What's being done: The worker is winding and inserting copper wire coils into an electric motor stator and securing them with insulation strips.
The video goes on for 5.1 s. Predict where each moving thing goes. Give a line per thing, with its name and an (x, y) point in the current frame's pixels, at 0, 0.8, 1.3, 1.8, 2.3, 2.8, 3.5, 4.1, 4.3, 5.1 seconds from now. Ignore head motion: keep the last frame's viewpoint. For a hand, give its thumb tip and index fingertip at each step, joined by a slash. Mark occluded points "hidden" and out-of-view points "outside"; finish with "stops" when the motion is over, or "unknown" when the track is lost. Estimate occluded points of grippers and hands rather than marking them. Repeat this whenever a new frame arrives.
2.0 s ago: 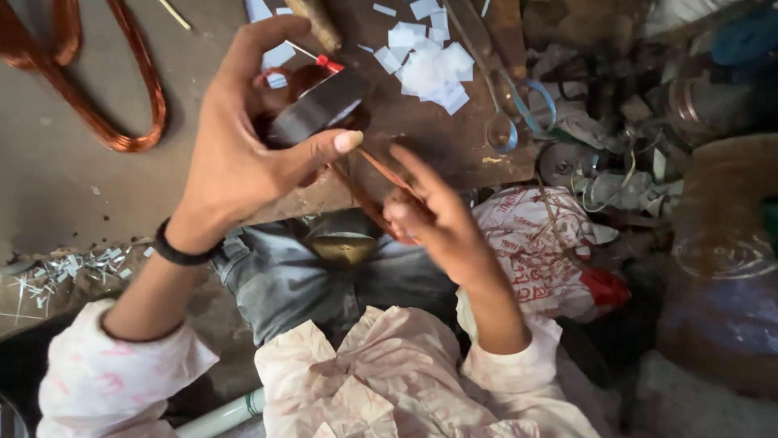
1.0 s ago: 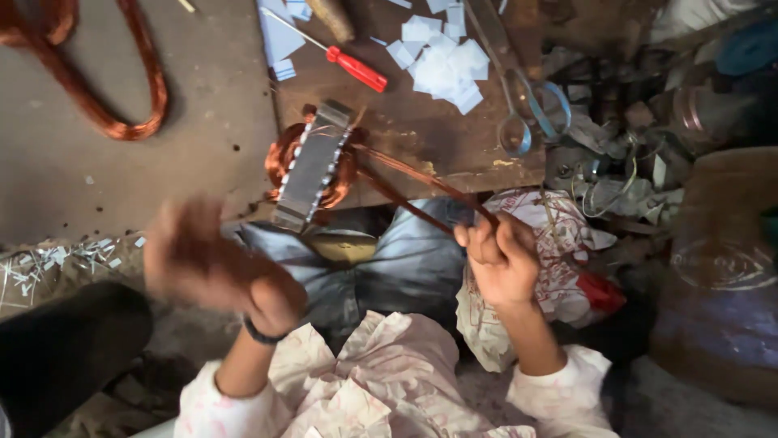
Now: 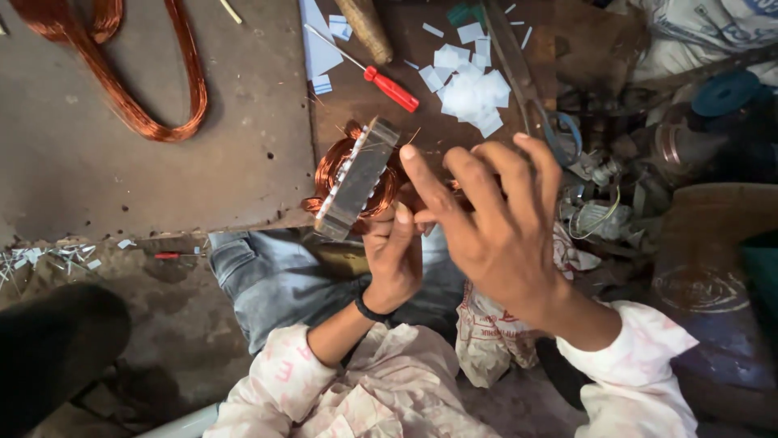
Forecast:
steel motor stator with copper windings: (357, 179) (368, 178) (360, 187) (355, 176) (386, 175) (379, 172) (375, 174) stops
looped copper wire coil: (419, 201) (414, 183) (404, 197) (425, 188) (436, 156) (433, 178) (432, 179) (430, 179) (428, 183) (426, 184)
left hand: (403, 214)/(428, 210) (342, 244)/(291, 173) (339, 202)/(359, 202) (327, 212)/(347, 206) (332, 196)/(346, 188) (330, 176)/(338, 158) (324, 183)/(333, 160) (317, 184)/(332, 160) (314, 181)/(332, 159) (316, 184)/(329, 168)
right hand: (431, 196)/(414, 154) (414, 174)/(406, 114) (409, 172)/(401, 133) (424, 237)/(418, 230) (415, 194)/(417, 187) (412, 181)/(417, 183) (394, 188)/(398, 179) (395, 190)/(395, 182) (393, 194)/(396, 186) (389, 197)/(391, 187)

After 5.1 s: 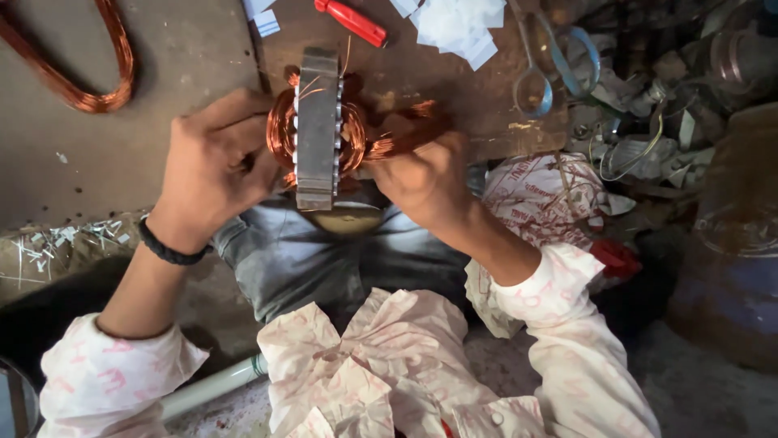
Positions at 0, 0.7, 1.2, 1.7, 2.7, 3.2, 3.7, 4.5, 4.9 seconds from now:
steel motor stator with copper windings: (317, 129) (319, 124) (319, 113) (324, 123) (326, 124) (326, 129) (351, 125) (337, 125) (333, 129)
looped copper wire coil: (407, 134) (403, 127) (406, 121) (411, 129) (410, 118) (412, 128) (409, 106) (380, 191) (383, 204)
small white insulation paper piece: hidden hidden (468, 147) (412, 175) hidden hidden hidden hidden hidden
left hand: (279, 146)/(289, 125) (272, 168)/(259, 170) (331, 193)/(288, 143) (330, 195)/(293, 133) (333, 202)/(300, 127) (281, 159)/(292, 126) (309, 134)/(333, 126) (286, 146)/(297, 125) (290, 146)/(303, 107)
right hand: (369, 154)/(368, 141) (482, 109)/(485, 72) (478, 153)/(471, 147) (444, 172)/(426, 158) (377, 149)/(379, 144) (335, 212)/(340, 182) (376, 156)/(370, 143) (383, 144)/(388, 124) (380, 157)/(392, 151)

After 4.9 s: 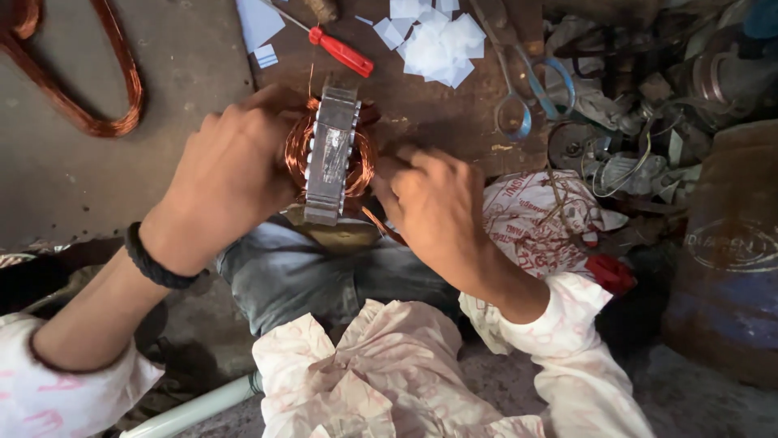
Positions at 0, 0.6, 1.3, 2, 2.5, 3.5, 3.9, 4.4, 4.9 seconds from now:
steel motor stator with copper windings: (331, 155) (332, 160) (328, 161) (336, 159) (339, 158) (350, 154) (347, 159) stops
looped copper wire coil: (381, 225) (382, 230) (386, 239) (397, 243) (402, 243) (414, 232) (409, 233) stops
left hand: (290, 172)/(302, 134) (282, 180)/(291, 156) (281, 181)/(287, 155) (288, 175)/(298, 153) (288, 175)/(307, 140) (300, 167)/(316, 135) (295, 169)/(287, 150) (295, 177)/(284, 151) (292, 180)/(282, 157)
right hand: (376, 180)/(388, 174) (375, 185)/(387, 183) (379, 192)/(388, 189) (371, 181)/(373, 168) (376, 174)/(373, 160) (375, 207)/(360, 183) (391, 187)/(395, 178) (390, 175)/(395, 160) (388, 173)/(386, 161)

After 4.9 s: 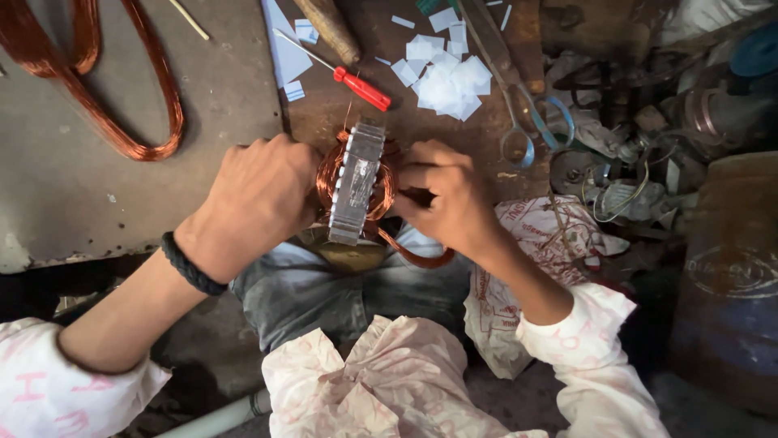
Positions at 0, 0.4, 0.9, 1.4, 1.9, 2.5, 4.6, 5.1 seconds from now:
steel motor stator with copper windings: (356, 184) (359, 179) (362, 173) (367, 172) (363, 165) (350, 184) (364, 169) (364, 169)
looped copper wire coil: (416, 255) (407, 251) (409, 248) (406, 245) (418, 239) (428, 173) (430, 148) (426, 144)
left hand: (305, 199)/(297, 176) (305, 194)/(300, 175) (318, 191)/(313, 176) (319, 181)/(339, 168) (329, 183)/(334, 176) (330, 171)/(329, 144) unknown
right hand: (396, 195)/(396, 183) (407, 207)/(400, 196) (403, 196)/(399, 188) (405, 201)/(392, 193) (415, 184)/(400, 171) (362, 238)/(368, 207) (467, 132)/(445, 152) (473, 127)/(438, 133)

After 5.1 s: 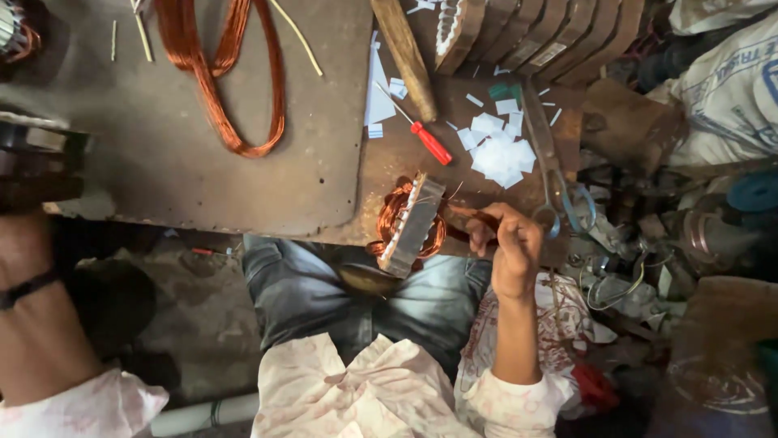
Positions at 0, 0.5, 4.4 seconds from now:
dark stack of stator cores: (43, 161) hidden (120, 103)
right hand: (512, 222)/(478, 216) (502, 225)/(465, 223) (528, 233)/(474, 220)

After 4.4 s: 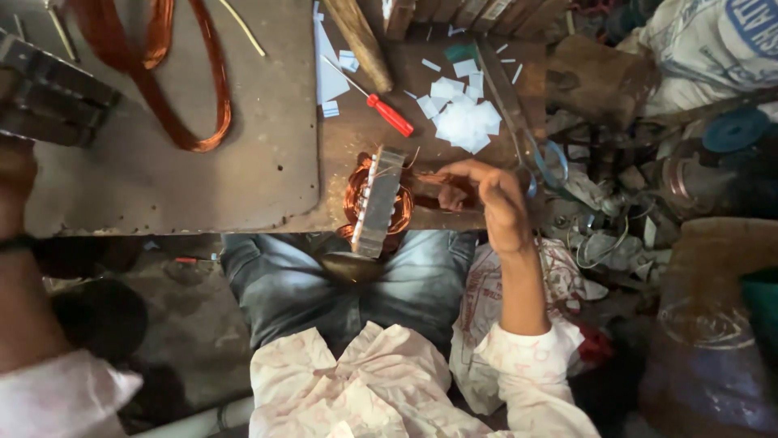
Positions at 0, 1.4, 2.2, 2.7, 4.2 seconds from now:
steel motor stator with copper windings: (378, 202) (371, 205) (366, 198) (366, 202) (361, 193)
looped copper wire coil: (440, 190) (444, 187) (413, 199) (410, 212) (412, 194)
dark stack of stator cores: (55, 95) (120, 113) hidden hidden hidden
left hand: (21, 181)/outside (356, 201)/(361, 171) (347, 180)/(337, 163) (357, 222)/(363, 219) (338, 189)/(356, 178)
right hand: (493, 177)/(443, 176) (447, 218)/(438, 182) (417, 233)/(404, 224) (404, 241)/(404, 227) (402, 208)/(408, 195)

